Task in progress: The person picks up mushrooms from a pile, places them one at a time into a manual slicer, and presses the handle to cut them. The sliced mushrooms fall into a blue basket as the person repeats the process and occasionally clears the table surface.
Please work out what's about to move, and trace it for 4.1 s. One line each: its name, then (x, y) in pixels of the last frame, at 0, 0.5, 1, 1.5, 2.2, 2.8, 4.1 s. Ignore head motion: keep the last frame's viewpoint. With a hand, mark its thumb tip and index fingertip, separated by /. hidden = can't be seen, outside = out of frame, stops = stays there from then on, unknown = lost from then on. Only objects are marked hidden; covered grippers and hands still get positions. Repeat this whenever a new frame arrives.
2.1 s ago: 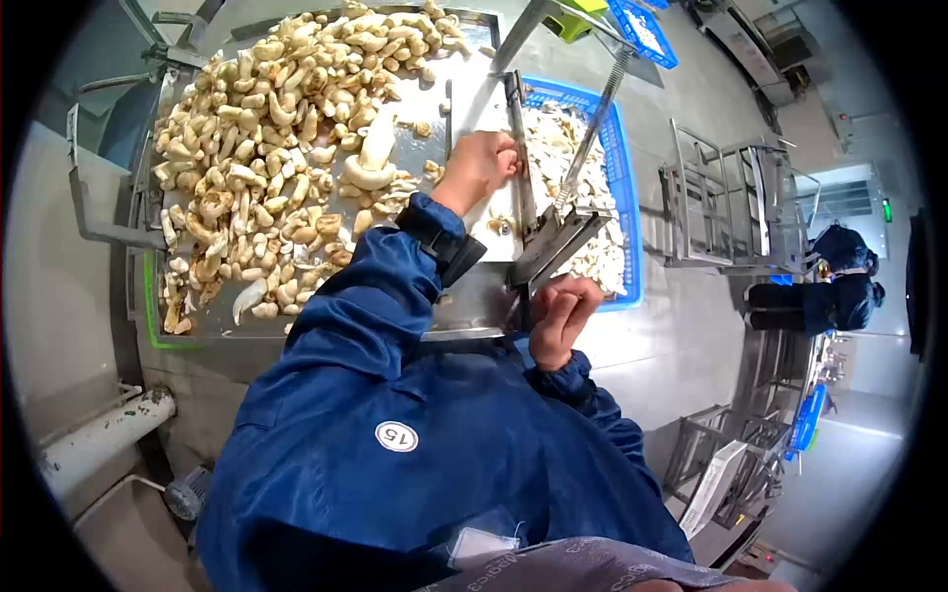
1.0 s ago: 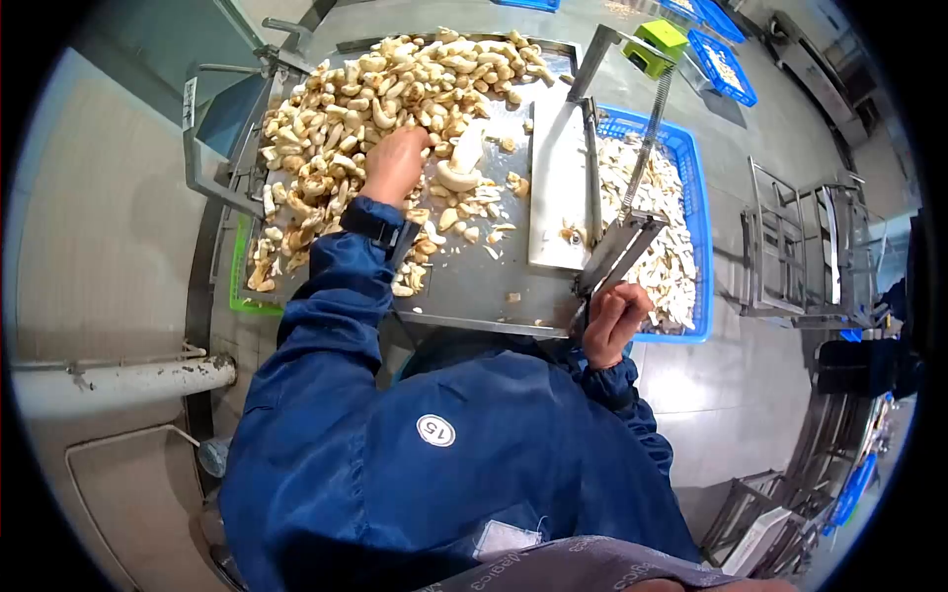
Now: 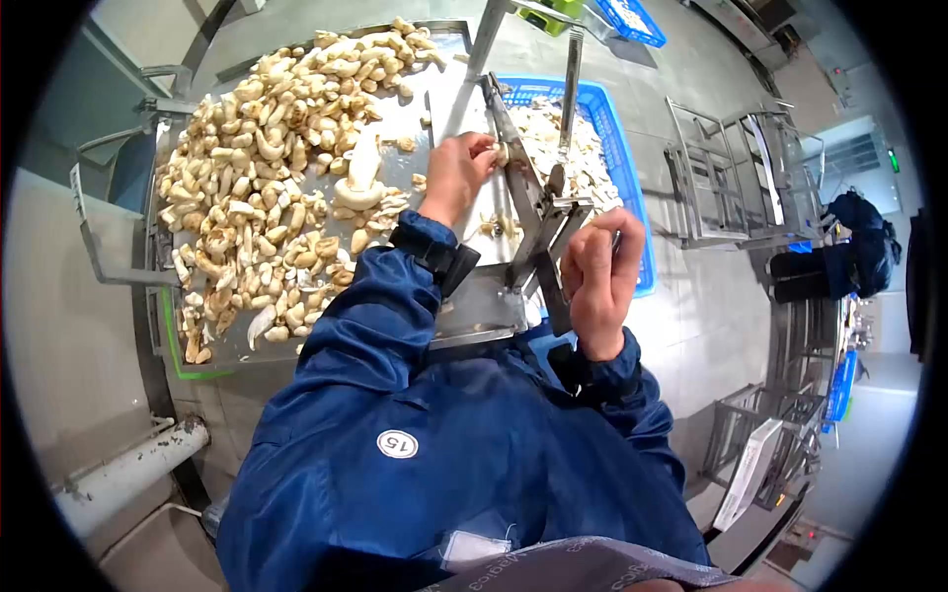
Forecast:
metal slicer blade lever with black handle: (533, 215) (525, 209) (514, 216) (513, 214) (514, 233) (521, 233) (508, 212)
small cream mushroom: hidden hidden hidden hidden hidden (310, 209) (494, 150)
left hand: (496, 152)/(492, 145) (494, 151)/(493, 147) (496, 151)/(494, 149) (500, 147)/(500, 151) (519, 143)/(509, 131) (307, 221)/(291, 212) (492, 156)/(489, 140)
right hand: (594, 238)/(591, 227) (592, 244)/(588, 236) (558, 286)/(558, 281) (553, 287)/(554, 283) (553, 286)/(554, 279) (542, 288)/(546, 281) (571, 265)/(573, 258)

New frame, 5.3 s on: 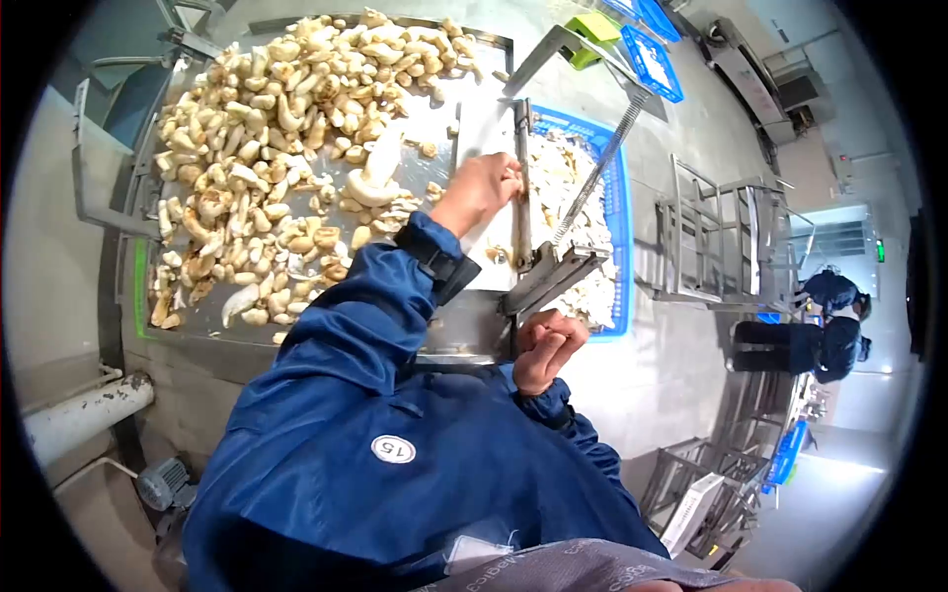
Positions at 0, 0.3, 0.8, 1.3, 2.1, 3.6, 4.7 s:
metal slicer blade lever with black handle: (523, 249) (520, 247) (528, 257) (532, 254) (540, 251) (556, 239) (571, 252)
small cream mushroom: hidden hidden hidden (379, 119) (520, 181) (535, 181) hidden
left hand: (520, 184)/(516, 170) (553, 186)/(553, 158) (320, 131)/(312, 126) (383, 134)/(370, 114) (521, 186)/(516, 177) (535, 178)/(534, 170) (514, 145)/(509, 132)
right hand: (555, 337)/(553, 325) (553, 333)/(552, 319) (551, 327)/(551, 319) (546, 326)/(550, 318) (618, 285)/(614, 276) (535, 326)/(547, 319) (538, 328)/(548, 322)

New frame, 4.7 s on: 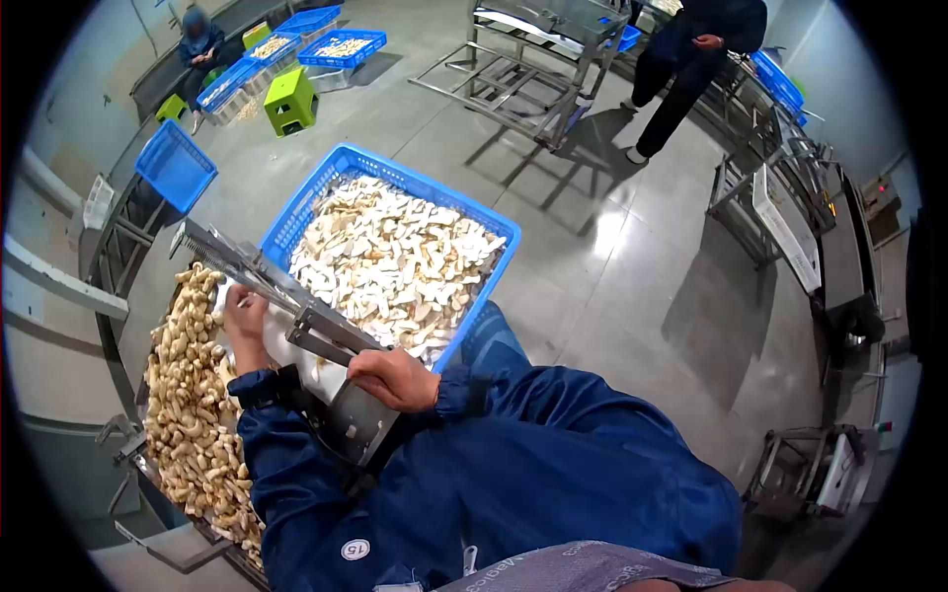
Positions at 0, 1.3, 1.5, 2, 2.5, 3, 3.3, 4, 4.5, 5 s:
metal slicer blade lever with black handle: (304, 329) (345, 318) (344, 315) (346, 312) (339, 313) (341, 312) (342, 311) (341, 311) (344, 319) (347, 319)
large white mushroom with wide cap: hidden (238, 389) (225, 392) (234, 399) (234, 399) (234, 399) (234, 399) (233, 391) (235, 399) (280, 309)
left hand: (263, 291)/(254, 288) (247, 405)/(220, 394) (236, 422)/(207, 399) (188, 403)/(167, 393) (218, 464)/(202, 455) (223, 452)/(192, 441) (229, 434)/(199, 426) (247, 411)/(226, 414) (221, 412)/(232, 399) (279, 315)/(256, 318)

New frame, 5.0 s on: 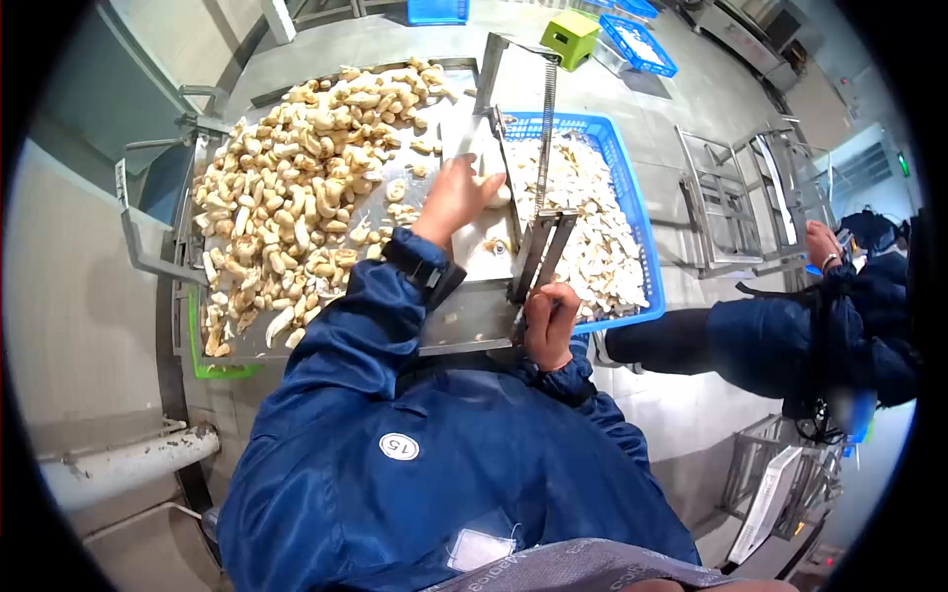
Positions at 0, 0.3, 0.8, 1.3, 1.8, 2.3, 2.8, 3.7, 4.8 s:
metal slicer blade lever with black handle: (518, 237) (520, 237) (534, 219) (534, 223) (523, 232) (531, 225) (537, 241) (505, 228) (507, 230)
large white mushroom with wide cap: (490, 175) (487, 179) (490, 178) (489, 177) (452, 185) (481, 169) (482, 158) (457, 177) (462, 184)
left hand: (500, 180)/(472, 160) (488, 206)/(475, 169) (497, 205)/(481, 168) (497, 203)/(483, 167) (464, 207)/(460, 172) (462, 206)/(455, 181) (477, 178)/(467, 166) (462, 192)/(444, 171) (470, 210)/(466, 175)
right hand: (537, 299)/(545, 287) (538, 297)/(543, 289) (563, 237)/(567, 226) (568, 228)/(570, 216) (561, 250)/(565, 238) (541, 279)/(555, 263) (540, 295)/(567, 253) (586, 360)/(599, 330) (559, 304)/(591, 258)

